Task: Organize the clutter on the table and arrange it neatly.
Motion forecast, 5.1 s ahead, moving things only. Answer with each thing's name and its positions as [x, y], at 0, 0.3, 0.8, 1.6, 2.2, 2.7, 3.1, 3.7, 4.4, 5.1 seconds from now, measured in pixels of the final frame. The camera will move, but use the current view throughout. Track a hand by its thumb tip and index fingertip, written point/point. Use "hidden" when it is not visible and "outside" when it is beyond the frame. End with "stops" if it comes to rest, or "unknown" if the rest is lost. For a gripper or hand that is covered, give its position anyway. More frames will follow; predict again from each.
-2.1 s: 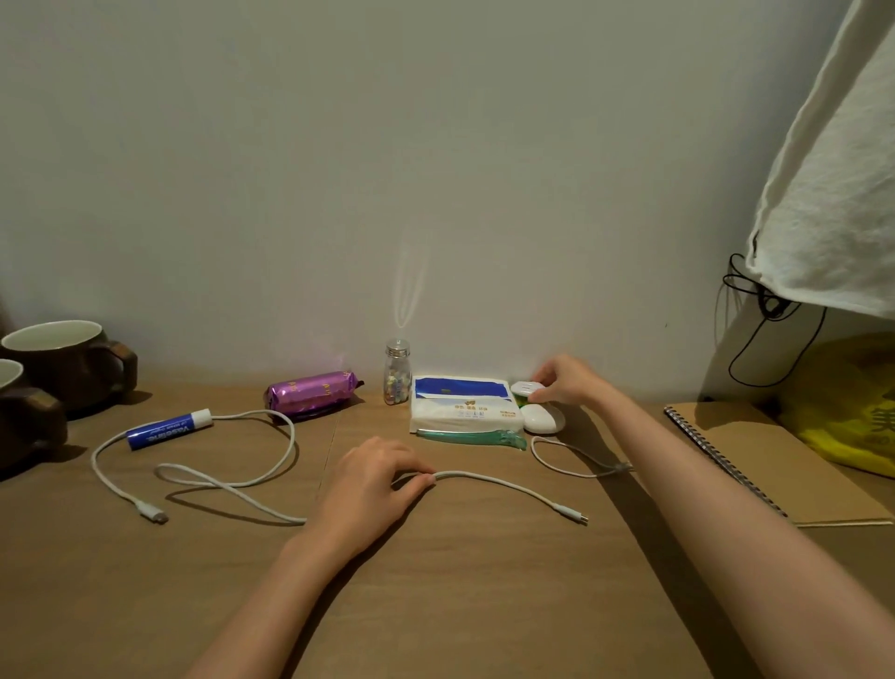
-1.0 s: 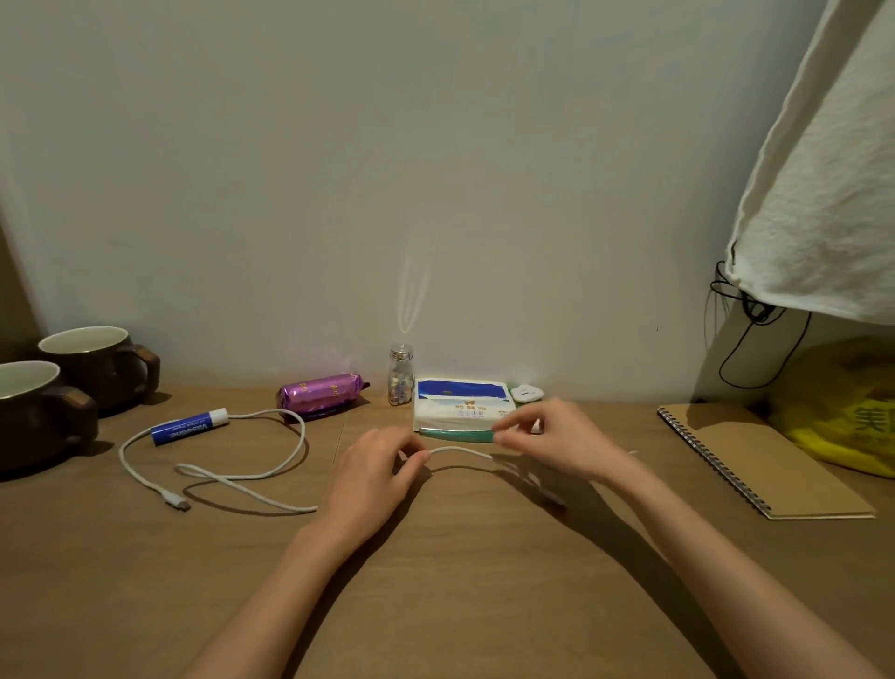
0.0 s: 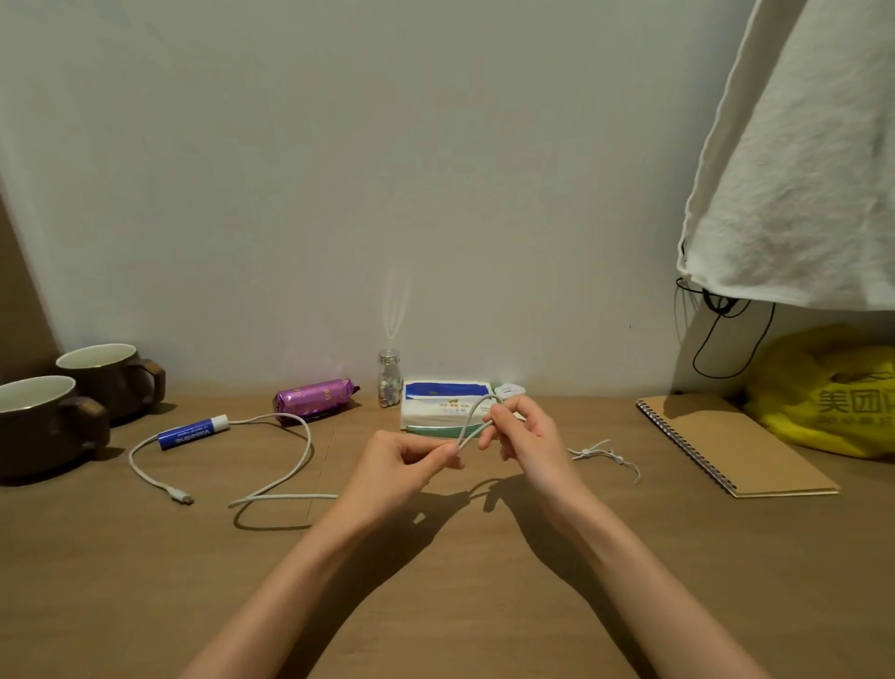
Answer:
white charging cable: [301, 496] [293, 509] [280, 514] [304, 519] [433, 452] [448, 447] [446, 444] [440, 443] [478, 390] [464, 435]
left hand: [459, 445]/[468, 449] [457, 435]/[466, 449] [464, 438]/[468, 469] [473, 461]/[480, 448] [440, 455]/[448, 457] [439, 438]/[444, 422] [434, 433]/[436, 416] [420, 442]/[439, 409] [401, 410]/[408, 404] [457, 464]/[466, 460]
right hand: [491, 401]/[484, 421] [473, 414]/[461, 413] [471, 417]/[464, 432] [466, 403]/[451, 414] [536, 392]/[518, 404] [439, 462]/[441, 468] [444, 460]/[439, 482] [454, 446]/[424, 471] [495, 400]/[474, 407] [463, 426]/[450, 437]

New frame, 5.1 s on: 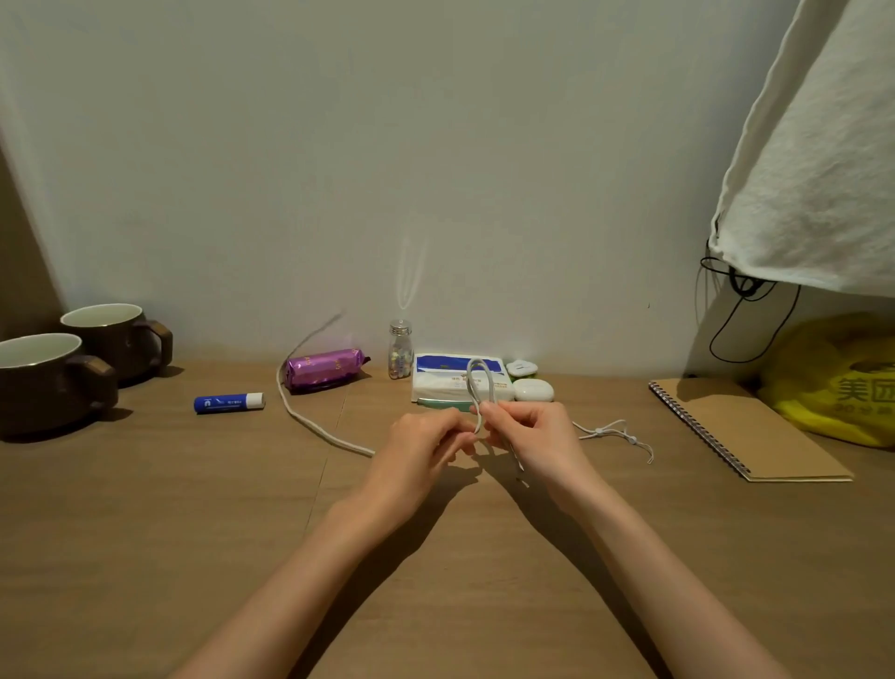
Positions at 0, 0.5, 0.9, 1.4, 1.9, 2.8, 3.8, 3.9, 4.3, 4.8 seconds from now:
white charging cable: [481, 409] [518, 404] [543, 425] [497, 412] [484, 434] [499, 399] [500, 420] [500, 418] [578, 385] [517, 406]
left hand: [474, 437]/[482, 434] [476, 441]/[487, 430] [474, 454]/[484, 445] [450, 420]/[451, 409] [463, 421]/[467, 407] [417, 378]/[422, 348] [464, 475]/[499, 443] [479, 466]/[496, 445] [487, 447]/[490, 447] [461, 421]/[460, 410]
right hand: [481, 400]/[467, 410] [522, 376]/[498, 382] [550, 370]/[539, 381] [497, 404]/[482, 417] [468, 411]/[456, 424] [493, 384]/[487, 405] [490, 402]/[473, 414] [496, 397]/[477, 412] [580, 356]/[568, 360] [507, 390]/[486, 392]

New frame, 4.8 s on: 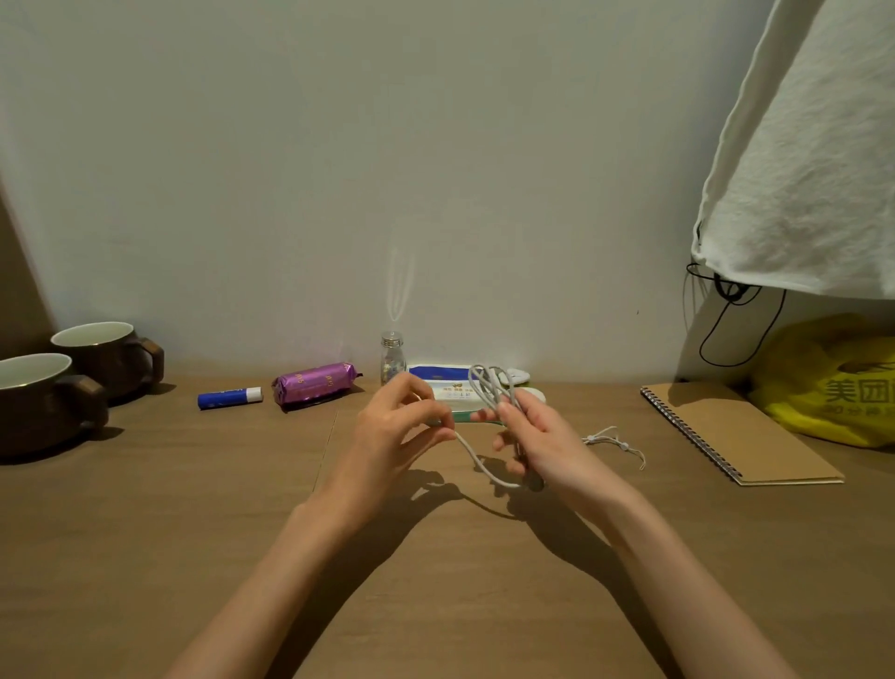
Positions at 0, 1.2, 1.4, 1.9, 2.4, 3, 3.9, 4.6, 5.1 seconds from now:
white charging cable: [506, 416] [471, 464] [471, 466] [468, 449] [485, 444] [443, 412] [444, 409] [389, 391] [433, 403]
thin white knotted string: [604, 438] [604, 438] [604, 438] [604, 438] [604, 438] [566, 442] [496, 411] [464, 407] [438, 401]
left hand: [450, 432]/[450, 421] [465, 466]/[479, 439] [470, 474]/[476, 467] [452, 452]/[472, 434] [489, 456]/[487, 458] [440, 426]/[441, 420] [437, 417]/[450, 431] [390, 389]/[410, 405] [458, 404]/[462, 422]
right hand: [496, 400]/[475, 403] [467, 456]/[481, 485] [468, 468]/[479, 476] [470, 452]/[476, 453] [485, 448]/[496, 435] [579, 438]/[581, 438] [509, 406]/[504, 414] [509, 416]/[509, 420] [480, 403]/[487, 410]

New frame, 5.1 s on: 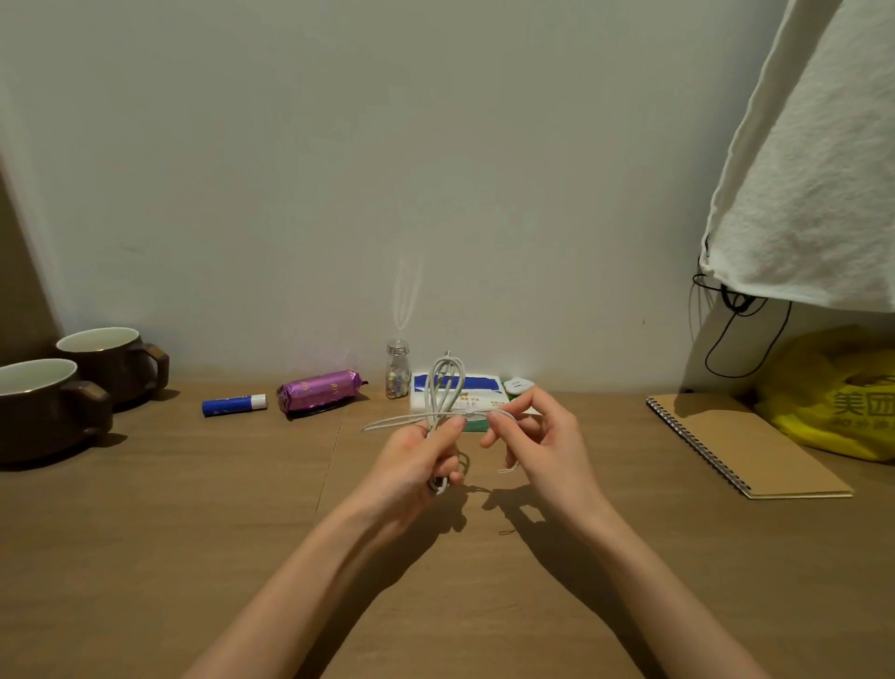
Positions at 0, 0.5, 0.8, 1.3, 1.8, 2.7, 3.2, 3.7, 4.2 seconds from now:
white charging cable: [442, 413] [403, 399] [369, 390] [412, 401] [451, 412] [451, 413] [449, 409] [439, 406] [415, 394]
thin white knotted string: [454, 414] [441, 418] [462, 407] [472, 435] [463, 430] [465, 423] [453, 432] [459, 428] [448, 428]
left hand: [467, 414]/[471, 432] [431, 399]/[438, 410] [387, 384]/[391, 409] [430, 415]/[437, 429] [463, 439]/[473, 435] [440, 407]/[442, 420] [433, 402]/[436, 412] [457, 419]/[462, 439] [431, 404]/[443, 423]
right hand: [489, 414]/[496, 421] [483, 425]/[487, 424] [531, 394]/[530, 396] [513, 428]/[496, 428] [474, 426]/[463, 435] [484, 422]/[478, 444] [460, 441]/[454, 462] [466, 436]/[461, 455] [463, 444]/[465, 471]

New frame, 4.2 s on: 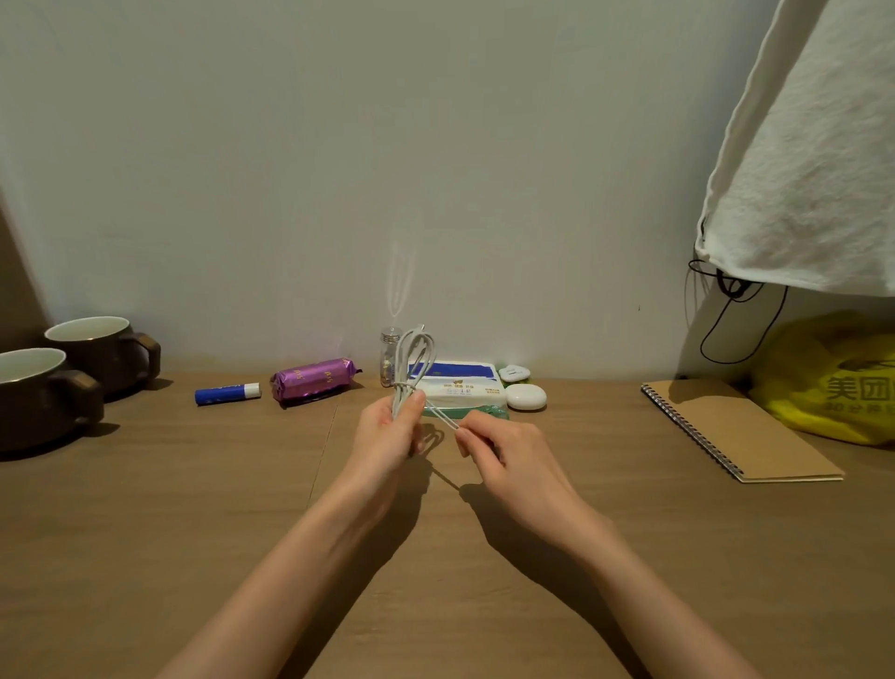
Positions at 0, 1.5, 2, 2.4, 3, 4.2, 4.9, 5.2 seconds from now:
white charging cable: [408, 381] [427, 404] [489, 467] [458, 387] [449, 385] [459, 392] stops
thin white knotted string: [436, 412] [436, 427] [482, 455] [453, 405] [449, 390] [457, 395] stops
left hand: [424, 391]/[436, 409] [430, 418]/[434, 408] [479, 471]/[491, 467] [470, 408]/[475, 403] [461, 389]/[468, 375] [468, 396]/[476, 387] [465, 391]/[473, 384] [467, 401]/[473, 387]
right hand: [456, 430]/[458, 457] [452, 462]/[455, 464] [489, 420]/[488, 423] [477, 401]/[462, 404] [463, 402]/[461, 378] [470, 406]/[472, 389] [476, 397]/[472, 377] [477, 392]/[467, 387]

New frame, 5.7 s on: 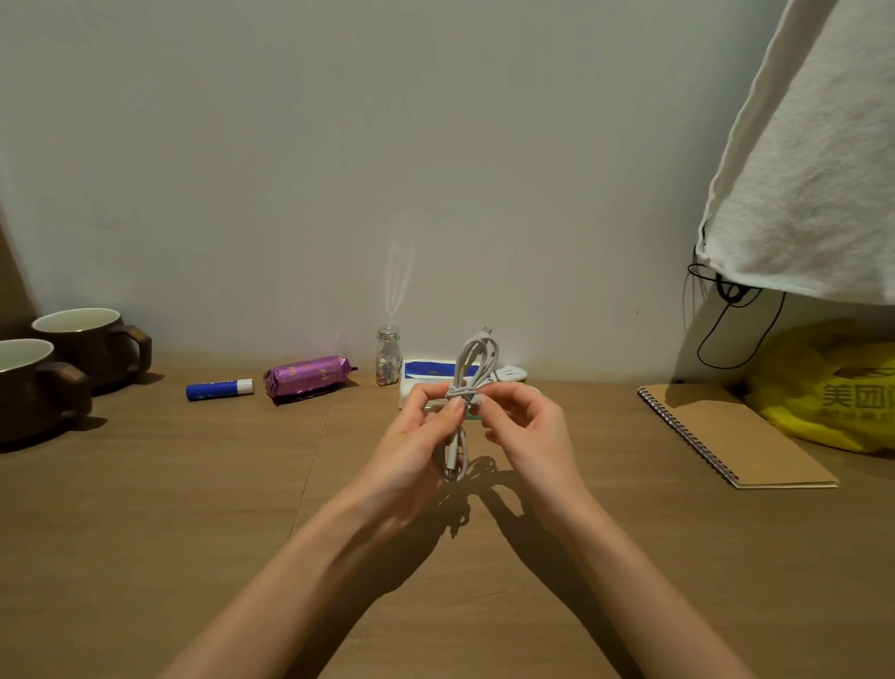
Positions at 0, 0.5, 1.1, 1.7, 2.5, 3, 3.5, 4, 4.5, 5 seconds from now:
white charging cable: [464, 396] [458, 392] [443, 393] [450, 395] [445, 408] [455, 444] [451, 440] [439, 436] [455, 427] [457, 427]
thin white knotted string: [460, 395] [455, 395] [447, 395] [449, 401] [442, 414] [452, 444] [454, 442] [439, 434] [439, 426] [443, 425]
left hand: [470, 398]/[479, 390] [462, 399]/[470, 389] [430, 386]/[448, 389] [448, 401]/[443, 395] [436, 407]/[438, 404] [448, 433]/[453, 435] [448, 446]/[443, 425] [437, 437]/[440, 415] [431, 414]/[435, 400] [438, 434]/[448, 414]
right hand: [473, 395]/[470, 389] [470, 403]/[468, 384] [474, 402]/[464, 393] [471, 406]/[458, 402] [470, 416]/[465, 398] [452, 456]/[450, 425] [455, 446]/[453, 425] [439, 444]/[440, 420] [491, 408]/[482, 397] [488, 412]/[484, 404]

